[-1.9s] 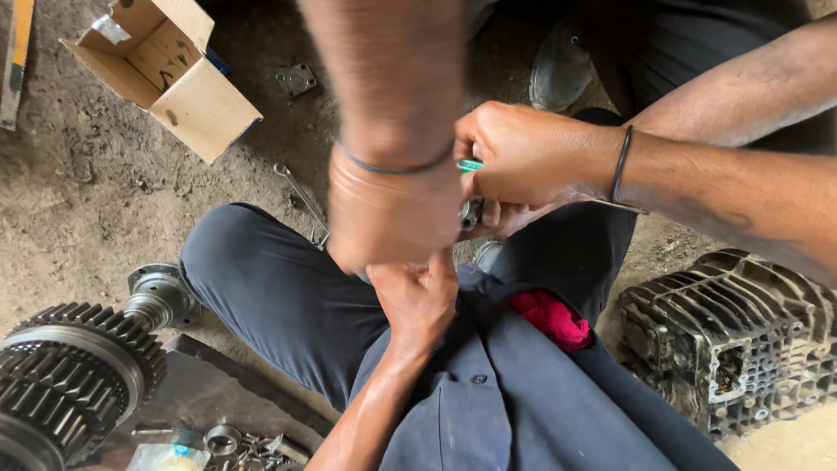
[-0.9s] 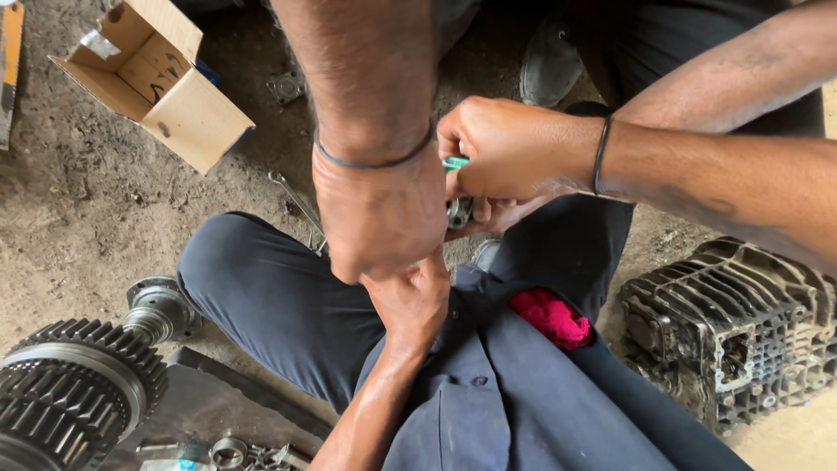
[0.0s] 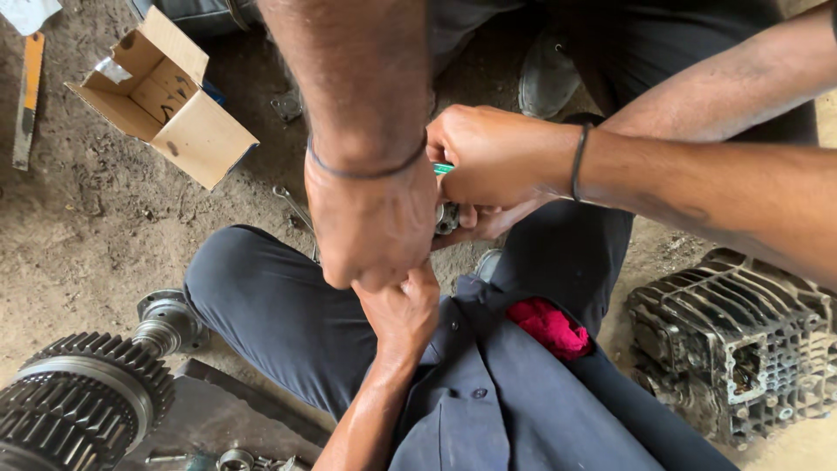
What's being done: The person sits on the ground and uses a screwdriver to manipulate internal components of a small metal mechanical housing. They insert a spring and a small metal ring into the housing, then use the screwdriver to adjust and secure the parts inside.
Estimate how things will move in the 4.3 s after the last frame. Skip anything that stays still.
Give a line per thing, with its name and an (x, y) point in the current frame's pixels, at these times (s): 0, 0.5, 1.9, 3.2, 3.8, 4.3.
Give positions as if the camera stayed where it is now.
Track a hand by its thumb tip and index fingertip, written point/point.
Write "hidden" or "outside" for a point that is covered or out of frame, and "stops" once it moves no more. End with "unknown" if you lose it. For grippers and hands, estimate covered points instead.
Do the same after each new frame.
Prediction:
small grey metal housing: (445, 217) (449, 219) (345, 190) (340, 184) (340, 184) (348, 176)
green-handled screwdriver: (443, 169) (448, 171) hidden hidden hidden (561, 168)
left hand: (416, 241)/(409, 235) (424, 239)/(413, 238) (418, 244)/(399, 236) (427, 237)/(428, 249) (426, 240)/(411, 232) (422, 238)/(421, 242)
right hand: (433, 200)/(442, 193) (440, 201)/(464, 201) (440, 207)/(458, 209) (434, 195)/(444, 199) stops

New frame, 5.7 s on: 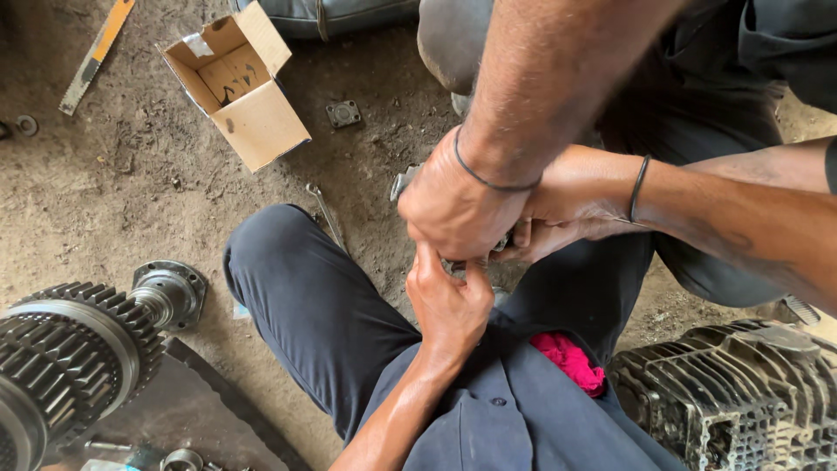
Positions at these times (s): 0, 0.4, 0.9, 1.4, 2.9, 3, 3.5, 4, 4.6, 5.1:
small grey metal housing: (405, 186) (412, 182) (415, 184) (410, 187) (410, 178) (413, 176) (452, 196) (445, 191) stops
green-handled screwdriver: (615, 217) (621, 215) (619, 215) (626, 223) (627, 216) (630, 212) (507, 171) (502, 165) stops
left hand: (470, 253)/(448, 237) (470, 252)/(464, 245) (468, 254)/(451, 231) (467, 259)/(420, 212) (468, 254)/(433, 213) (471, 245)/(451, 231) (484, 228)/(405, 185) (480, 223)/(400, 179) stops
right hand: (490, 226)/(504, 231) (484, 233)/(497, 237) (494, 222)/(505, 227) (497, 216)/(506, 220) (499, 213)/(502, 216) (498, 214)/(501, 217) (473, 209)/(507, 205) (473, 204)/(510, 198) (475, 201)/(511, 195) (473, 200)/(506, 192)

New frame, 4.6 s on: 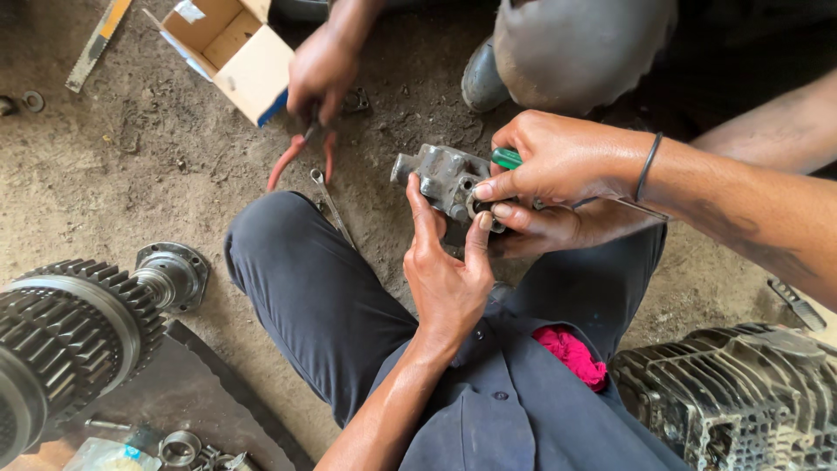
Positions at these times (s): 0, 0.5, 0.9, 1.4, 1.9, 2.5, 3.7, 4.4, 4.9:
small grey metal housing: (451, 183) (450, 184) (445, 181) (444, 181) (439, 179) (436, 178) (421, 170) (430, 186) (429, 180)
green-handled screwdriver: (509, 160) (508, 157) (508, 156) (509, 159) (505, 148) (496, 138) (492, 112) (491, 125) (504, 124)
left hand: (484, 217)/(406, 172) (481, 216)/(402, 172) (478, 214)/(401, 171) (474, 214)/(397, 173) (468, 205)/(394, 167) (462, 201)/(389, 167) (460, 195)/(385, 161) (472, 206)/(389, 179) (474, 202)/(386, 173)
right hand: (481, 196)/(518, 191) (479, 195)/(513, 188) (474, 193)/(512, 185) (473, 193)/(502, 186) (467, 182)/(489, 178) (459, 174)/(485, 169) (454, 156)/(472, 144) (450, 178)/(474, 170) (464, 168)/(466, 150)

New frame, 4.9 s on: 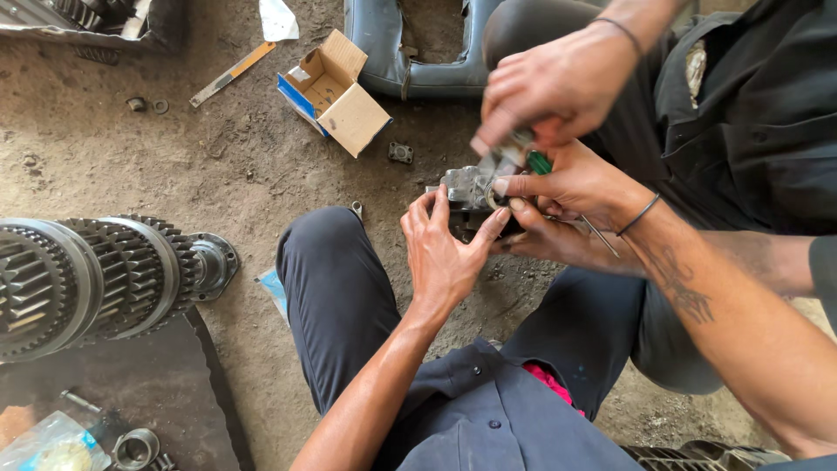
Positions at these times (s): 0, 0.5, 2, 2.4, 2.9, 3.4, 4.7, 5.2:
small grey metal housing: (473, 195) (483, 197) (499, 186) (510, 195) (509, 193) (502, 185) (507, 181) (509, 183)
green-handled screwdriver: (540, 164) (551, 163) (572, 159) (577, 156) (566, 164) (564, 159) (568, 151) (569, 146)
left hand: (504, 218)/(439, 187) (494, 219)/(453, 171) (523, 173)/(481, 161) (519, 168)/(493, 152) (522, 177)/(494, 163) (515, 179)/(491, 158) stops
right hand: (504, 187)/(507, 179) (508, 180)/(500, 156) (536, 166)/(520, 153) (535, 160)/(529, 144) (534, 170)/(533, 167) (529, 176)/(527, 150) (555, 176)/(523, 136) (548, 173)/(518, 144)

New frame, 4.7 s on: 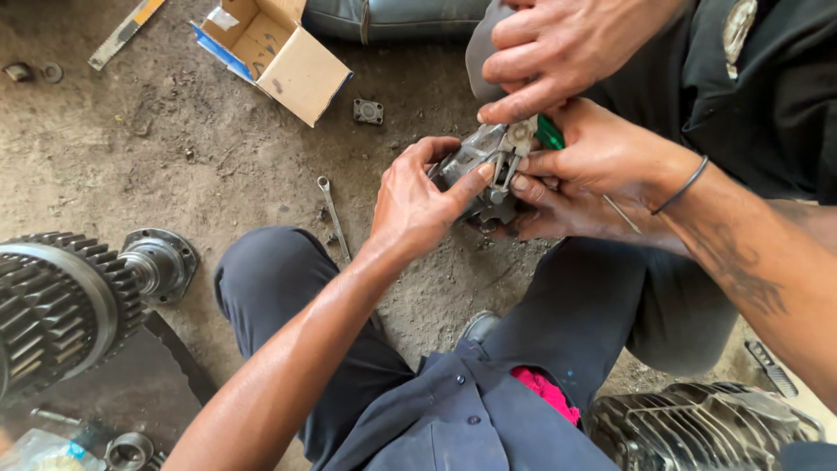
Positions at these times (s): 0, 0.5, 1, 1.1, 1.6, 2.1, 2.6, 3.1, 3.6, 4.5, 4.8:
small grey metal housing: (479, 178) (481, 180) (480, 175) (479, 178) (480, 180) (480, 179) (482, 178) (487, 169) (487, 170) (489, 163) (493, 166)
green-handled screwdriver: (551, 135) (552, 130) (553, 125) (551, 125) (547, 124) (545, 124) (545, 126) (716, 167) (638, 129) (665, 105) (670, 120)
right hand: (536, 167)/(494, 118) (527, 165)/(489, 129) (520, 164)/(491, 129) (520, 166)/(490, 132) (518, 161)/(514, 138) (518, 163)/(491, 123) (537, 148)/(506, 108) (658, 124)/(641, 112) (710, 93)/(650, 117) (755, 88)/(657, 109) (772, 113)/(675, 122)

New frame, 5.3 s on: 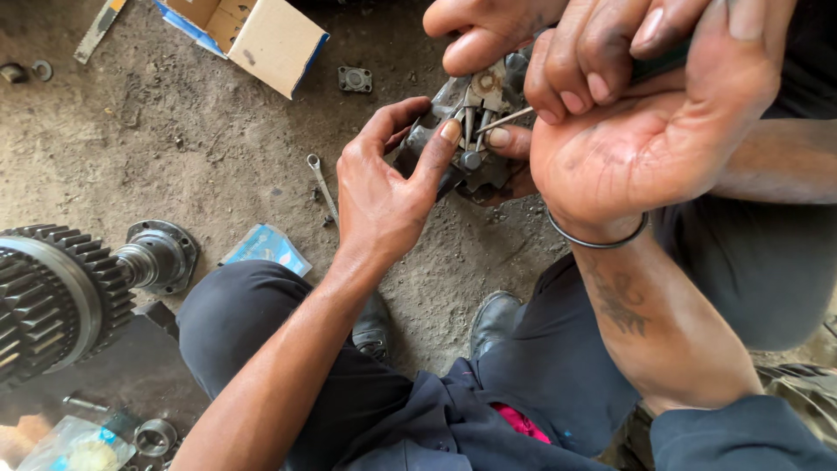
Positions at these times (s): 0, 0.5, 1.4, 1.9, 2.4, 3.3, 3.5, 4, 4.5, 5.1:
green-handled screwdriver: (636, 72) (643, 77) (636, 76) (626, 17) (638, 75) (612, 66) (608, 90) (621, 79) (637, 102) (616, 73)
left hand: (454, 130)/(422, 103) (453, 130)/(423, 103) (455, 133)/(423, 103) (455, 133)/(425, 104) (461, 142)/(429, 105) (461, 151)/(435, 109) (460, 148)/(437, 116) stops
right hand: (714, 57)/(624, 84) (719, 55)/(621, 87) (727, 49)/(613, 110) outside/(607, 66) (664, 41)/(594, 104) (675, 57)/(601, 124) (694, 82)/(599, 132) (687, 61)/(594, 116) (708, 78)/(609, 124) (650, 57)/(585, 108)

